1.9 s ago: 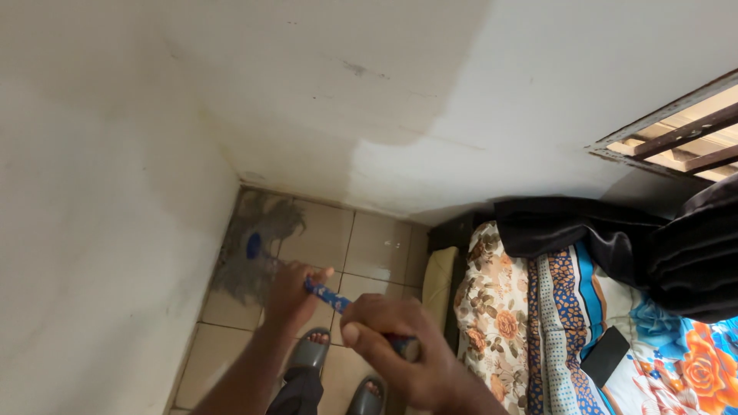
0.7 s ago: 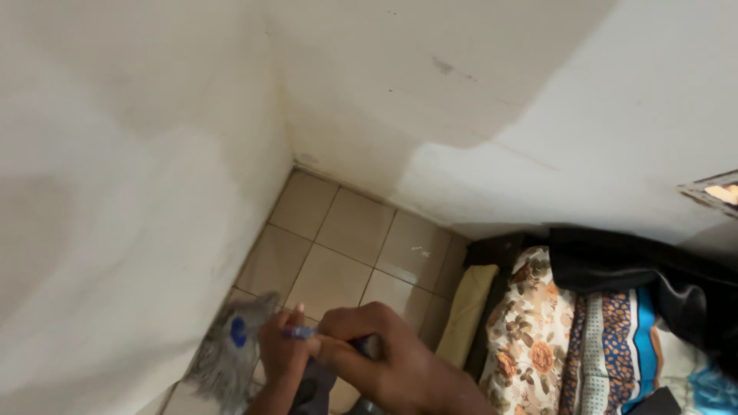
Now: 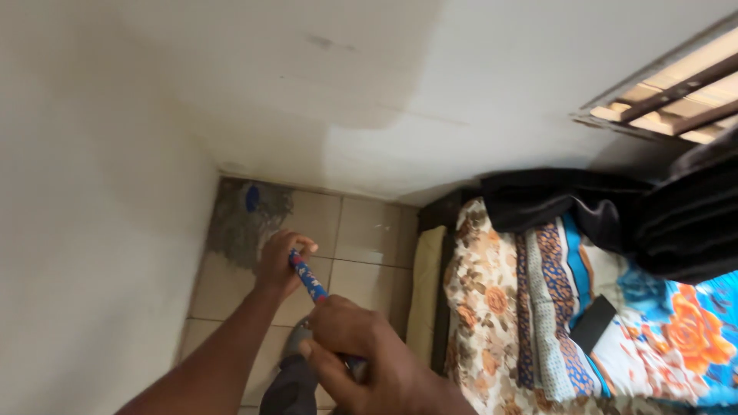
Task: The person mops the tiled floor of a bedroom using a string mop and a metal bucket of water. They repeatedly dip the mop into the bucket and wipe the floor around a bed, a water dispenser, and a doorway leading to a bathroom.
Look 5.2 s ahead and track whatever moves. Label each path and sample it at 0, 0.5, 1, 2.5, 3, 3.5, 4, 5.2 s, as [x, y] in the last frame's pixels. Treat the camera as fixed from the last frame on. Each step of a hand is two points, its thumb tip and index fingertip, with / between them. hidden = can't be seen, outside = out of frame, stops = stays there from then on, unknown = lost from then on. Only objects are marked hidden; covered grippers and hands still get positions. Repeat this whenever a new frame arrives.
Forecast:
grey string mop with blue patterned handle: [253, 203] [379, 219] [451, 246] outside outside outside outside outside
left hand: [314, 245]/[311, 249] [412, 264]/[411, 269] [441, 319]/[439, 318] outside outside outside outside outside
right hand: [301, 340]/[352, 360] [470, 365]/[480, 341] outside outside outside outside outside outside

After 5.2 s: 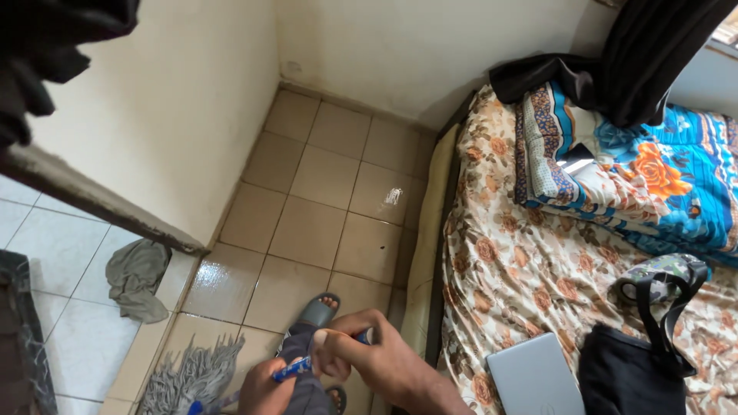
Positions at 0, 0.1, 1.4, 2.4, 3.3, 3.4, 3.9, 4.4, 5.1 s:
grey string mop with blue patterned handle: [198, 403] [215, 378] [440, 153] outside [136, 318] [113, 324] outside outside outside
left hand: [293, 365]/[274, 381] [307, 339]/[284, 363] [428, 238]/[437, 215] outside outside/[251, 404] [254, 404]/[243, 388] [208, 404]/outside outside outside
right hand: [313, 337]/[328, 378] [329, 311]/[337, 349] [480, 213]/[467, 218] outside outside outside outside outside outside

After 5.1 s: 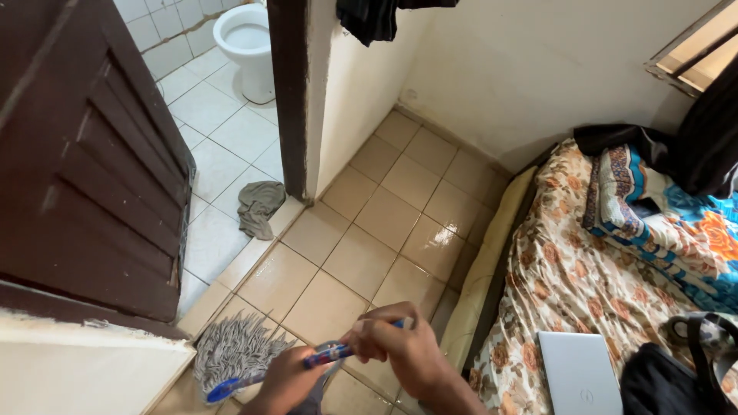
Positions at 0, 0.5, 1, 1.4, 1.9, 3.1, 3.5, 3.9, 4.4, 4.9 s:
grey string mop with blue patterned handle: [227, 387] [305, 288] [372, 214] [408, 193] [445, 220] [417, 342] [420, 359] [396, 378] outside outside
left hand: [332, 358]/[317, 377] [353, 294]/[340, 311] [392, 251]/[388, 257] [425, 236]/[414, 247] [431, 256]/[432, 266] outside outside outside outside outside
right hand: [362, 334]/[372, 360] [375, 233]/[394, 258] [439, 173]/[464, 191] [473, 176]/[500, 192] [490, 222]/[508, 246] outside outside outside outside unknown

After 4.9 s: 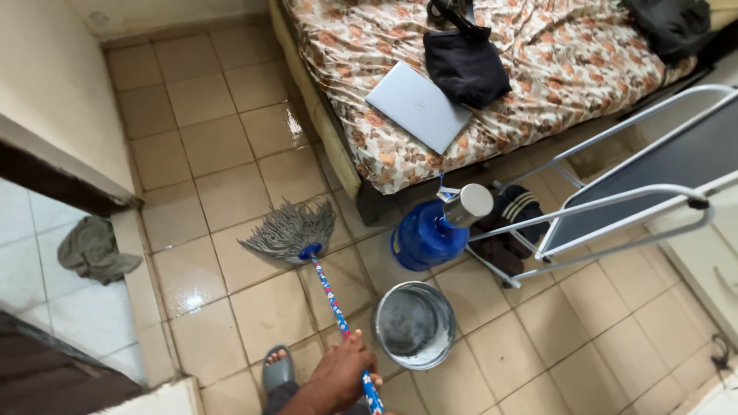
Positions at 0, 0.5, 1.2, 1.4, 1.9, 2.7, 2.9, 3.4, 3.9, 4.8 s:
grey string mop with blue patterned handle: [310, 252] [312, 224] [284, 109] [276, 70] [277, 53] [349, 225] [364, 249] [353, 297] [277, 312] outside
left hand: [381, 381]/[374, 368] [372, 334]/[377, 300] [328, 213]/[334, 189] [320, 174]/[328, 148] [327, 157]/[336, 123] [426, 298]/[431, 276] [439, 319]/[440, 299] [455, 353]/[453, 341] [432, 361]/[419, 352] [270, 361]/[257, 364]

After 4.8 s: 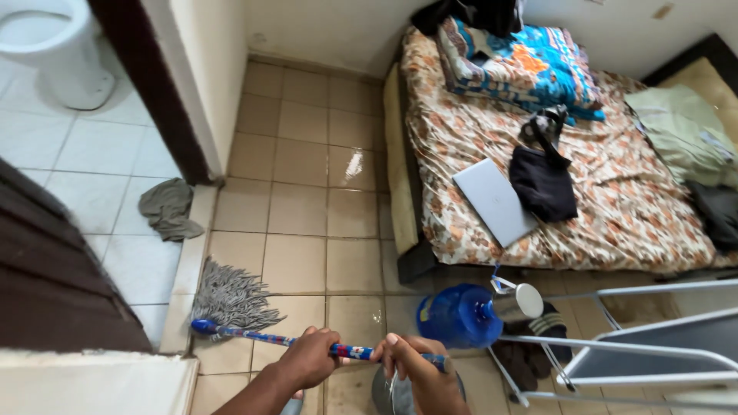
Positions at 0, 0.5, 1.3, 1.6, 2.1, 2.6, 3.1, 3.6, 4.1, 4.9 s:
grey string mop with blue patterned handle: [211, 326] outside outside outside outside outside outside outside outside outside
left hand: [348, 360]/[335, 357] outside outside outside outside outside outside outside outside outside
right hand: [388, 336]/[402, 377] outside outside outside outside outside outside outside outside outside

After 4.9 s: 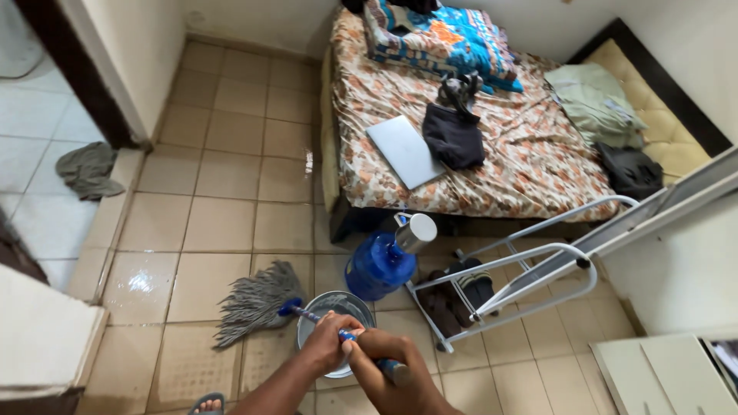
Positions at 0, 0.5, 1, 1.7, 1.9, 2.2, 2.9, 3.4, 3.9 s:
grey string mop with blue patterned handle: [289, 308] [241, 286] [128, 264] [20, 241] [18, 247] [87, 258] [252, 194] [292, 155] [300, 184]
left hand: [359, 331]/[362, 335] [325, 347]/[317, 352] [258, 350]/[254, 348] [188, 302]/[185, 303] [179, 288]/[184, 293] [220, 274]/[217, 289] [307, 249]/[308, 252] [318, 245]/[322, 224] [345, 265]/[354, 248]
right hand: [347, 343]/[368, 372] [327, 321]/[314, 359] [277, 315]/[248, 340] [146, 255]/[134, 277] [115, 235]/[119, 265] [135, 229]/[176, 253] [274, 255]/[293, 267] [313, 237]/[325, 249] [344, 221]/[335, 233]

